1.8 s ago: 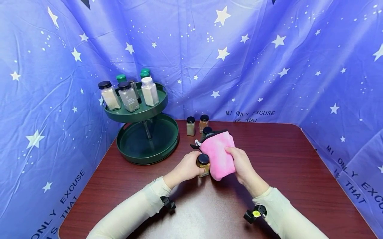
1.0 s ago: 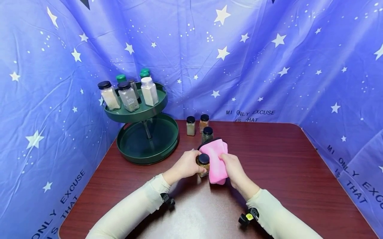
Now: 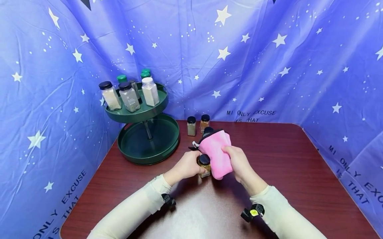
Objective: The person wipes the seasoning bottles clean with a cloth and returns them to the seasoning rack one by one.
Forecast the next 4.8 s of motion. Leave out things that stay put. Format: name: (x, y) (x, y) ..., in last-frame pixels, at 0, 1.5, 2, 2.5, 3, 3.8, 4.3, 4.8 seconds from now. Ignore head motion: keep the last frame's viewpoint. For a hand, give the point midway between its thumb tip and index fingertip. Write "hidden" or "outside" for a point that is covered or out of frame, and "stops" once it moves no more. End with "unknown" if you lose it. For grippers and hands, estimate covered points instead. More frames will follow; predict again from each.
pink cleaning cloth: (218, 153) (221, 154) (222, 155) (223, 154) (222, 153) (219, 155) (218, 158) (216, 163)
small jar of yellow seasoning: (204, 165) (205, 165) (204, 166) (202, 162) (201, 158) (202, 154) (204, 153) (203, 150)
left hand: (211, 168) (211, 167) (211, 167) (210, 163) (208, 158) (209, 155) (211, 154) (210, 150)

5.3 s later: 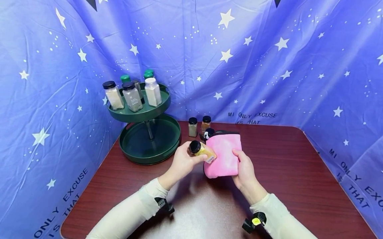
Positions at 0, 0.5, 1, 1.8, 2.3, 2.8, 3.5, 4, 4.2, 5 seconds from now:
small jar of yellow seasoning: (203, 152) (206, 152) (202, 150) (203, 149) (198, 147) (193, 146) (177, 137) (163, 132) (159, 132) (144, 135)
left hand: (208, 152) (212, 152) (207, 150) (209, 149) (204, 146) (199, 145) (182, 137) (168, 132) (163, 132) (149, 134)

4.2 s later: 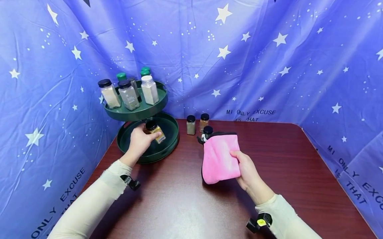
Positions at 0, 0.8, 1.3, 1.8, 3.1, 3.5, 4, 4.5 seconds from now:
pink cleaning cloth: (220, 158) (222, 159) (223, 159) (224, 159) (223, 160) (224, 161) (226, 161) (228, 161)
small jar of yellow seasoning: (156, 131) (141, 134) (136, 135) stops
left hand: (161, 131) (146, 133) (141, 132) (141, 135) (141, 131) (140, 127) (147, 126) (163, 129)
right hand: (233, 153) (235, 154) (235, 154) (236, 154) (236, 155) (236, 156) (238, 156) (240, 156)

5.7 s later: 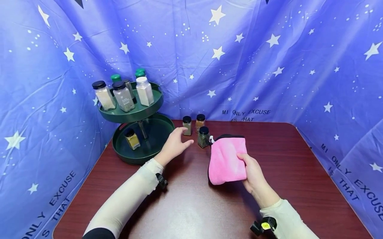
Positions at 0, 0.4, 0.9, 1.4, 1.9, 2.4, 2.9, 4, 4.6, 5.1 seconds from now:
pink cleaning cloth: (227, 160) (229, 160) (229, 160) (229, 160) (229, 160) (230, 160) (230, 159) (228, 154) (220, 148) (196, 145)
small jar of dark green herbs: (203, 137) (203, 137) (204, 136) (204, 137) (204, 137) (201, 133) (198, 137) (199, 161) (198, 162) (198, 164)
left hand: (195, 135) (201, 137) (207, 136) (208, 136) (208, 136) (206, 133) (204, 136) (206, 161) (205, 162) (205, 164)
right hand: (240, 155) (242, 155) (242, 156) (242, 155) (243, 155) (244, 156) (243, 155) (240, 150) (228, 146) (207, 152)

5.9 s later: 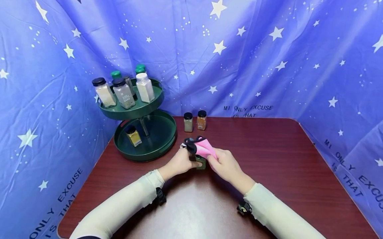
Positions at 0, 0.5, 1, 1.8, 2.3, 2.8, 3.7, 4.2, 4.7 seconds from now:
pink cleaning cloth: (201, 147) (197, 145) (197, 152) (195, 147) (196, 152) (198, 152) (207, 147) (211, 151) (213, 149)
right hand: (213, 158) (199, 150) (208, 158) (197, 149) (206, 159) (208, 157) (216, 154) (221, 151) (221, 150)

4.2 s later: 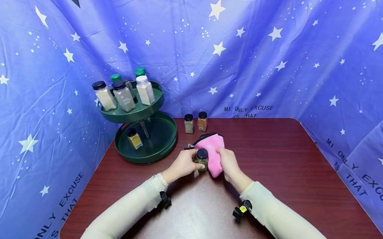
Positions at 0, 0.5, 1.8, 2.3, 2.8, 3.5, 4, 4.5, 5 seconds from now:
pink cleaning cloth: (212, 152) (215, 151) (215, 148) (219, 148) (219, 148) (215, 146) (211, 151) (212, 147) (211, 155)
right hand: (223, 153) (222, 151) (225, 144) (231, 143) (230, 143) (225, 143) (220, 151) (222, 144) (220, 154)

